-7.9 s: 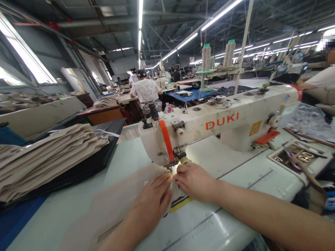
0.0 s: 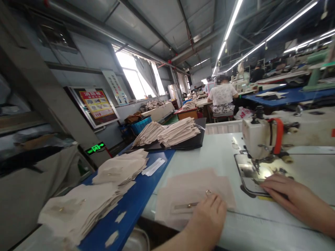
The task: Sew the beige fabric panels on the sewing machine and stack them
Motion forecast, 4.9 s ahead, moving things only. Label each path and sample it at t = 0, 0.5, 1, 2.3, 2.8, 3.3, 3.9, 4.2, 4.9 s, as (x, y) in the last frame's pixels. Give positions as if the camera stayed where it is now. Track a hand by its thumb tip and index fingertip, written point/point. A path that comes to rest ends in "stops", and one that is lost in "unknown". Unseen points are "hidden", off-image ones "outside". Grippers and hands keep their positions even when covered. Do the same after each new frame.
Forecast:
beige zippered fabric panel: (193, 197) (201, 186) (214, 188) (216, 188) (211, 185) (206, 187) (207, 182) (209, 182) (209, 179)
small white label strip: hidden hidden hidden (159, 163) (204, 165) (245, 178) (248, 179) (238, 173) (239, 173)
left hand: (221, 211)/(227, 205) (237, 195)/(240, 186) (227, 188)/(229, 177) (157, 164)/(158, 168) (199, 168)/(201, 169) (240, 176)/(244, 182) (244, 179)/(251, 186) (246, 175)/(251, 182) (248, 176)/(253, 182)
right hand: (265, 185)/(259, 191) (257, 192)/(249, 193) (259, 193)/(250, 193) (259, 193)/(252, 191) (257, 189)/(252, 193) (266, 201)/(261, 204) (263, 203)/(258, 203) (262, 205)/(261, 206) (261, 204)/(261, 206)

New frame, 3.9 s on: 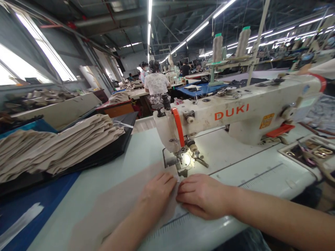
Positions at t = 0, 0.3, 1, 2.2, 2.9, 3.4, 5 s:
beige zippered fabric panel: (128, 211) (129, 211) (130, 207) (126, 213) (137, 190) (138, 188) (141, 183)
small white label strip: (173, 182) (161, 181) (162, 181) (162, 184) (166, 170) (167, 168) (168, 165)
left hand: (169, 184)/(176, 188) (168, 181)/(175, 184) (169, 182)/(176, 184) (173, 192)/(177, 182) (177, 178)/(181, 169) (179, 175)/(182, 167) (178, 170)/(179, 162)
right hand: (183, 207)/(180, 207) (182, 210)/(183, 209) (182, 209)/(184, 208) (182, 192)/(181, 185) (182, 171)/(184, 171) (185, 169)/(186, 171) (184, 168)/(188, 172)

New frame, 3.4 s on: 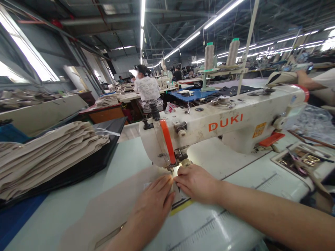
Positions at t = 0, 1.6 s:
beige zippered fabric panel: (121, 211) (127, 204)
left hand: (171, 192)/(175, 181) (170, 185)/(171, 175)

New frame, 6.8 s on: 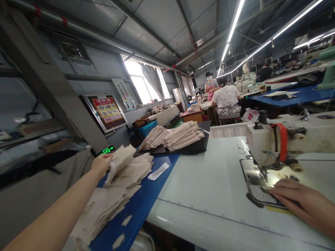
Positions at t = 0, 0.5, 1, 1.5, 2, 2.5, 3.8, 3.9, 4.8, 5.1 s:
beige zippered fabric panel: (139, 174) (157, 184) (181, 198) (207, 196) (215, 199) (221, 200) (214, 194) (213, 191) (214, 182) (214, 180)
small white label strip: hidden hidden hidden hidden hidden (164, 166) (243, 188) (243, 185) (255, 181) (256, 183)
right hand: (276, 193)/(266, 195) (276, 192)/(267, 194) (272, 190)/(268, 197) (272, 190)/(267, 196) (268, 212)/(260, 214) (268, 214)/(259, 212) (266, 207)/(262, 207) (269, 209)/(266, 209) (270, 208)/(266, 205) (268, 210)/(265, 206)

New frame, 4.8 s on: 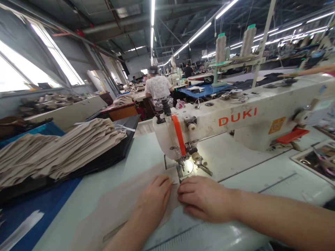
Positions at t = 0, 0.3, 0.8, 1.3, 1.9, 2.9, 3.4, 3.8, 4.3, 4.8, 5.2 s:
beige zippered fabric panel: (128, 211) (129, 208) (131, 204) (131, 205) (131, 207) (134, 200) (138, 198) (140, 193) (138, 195) (141, 191) (141, 192)
small white label strip: (174, 183) (175, 184) (177, 183) (178, 182) (177, 182) hidden hidden hidden (168, 176) (169, 172) (169, 173)
left hand: (167, 184)/(174, 185) (166, 185)/(174, 185) (166, 186)/(177, 184) (167, 184)/(177, 185) (167, 184)/(177, 184) (175, 182)/(180, 174) (179, 184)/(184, 177) (179, 176)/(182, 170) (179, 183)/(183, 175) (179, 177)/(184, 171) (180, 179)/(184, 172)
right hand: (185, 211)/(183, 207) (184, 213)/(183, 208) (183, 212)/(184, 208) (184, 211)/(184, 208) (184, 206)/(183, 205) (183, 182)/(183, 179) (186, 179)/(188, 180) (186, 176)/(186, 176) (186, 177)/(187, 178) stops

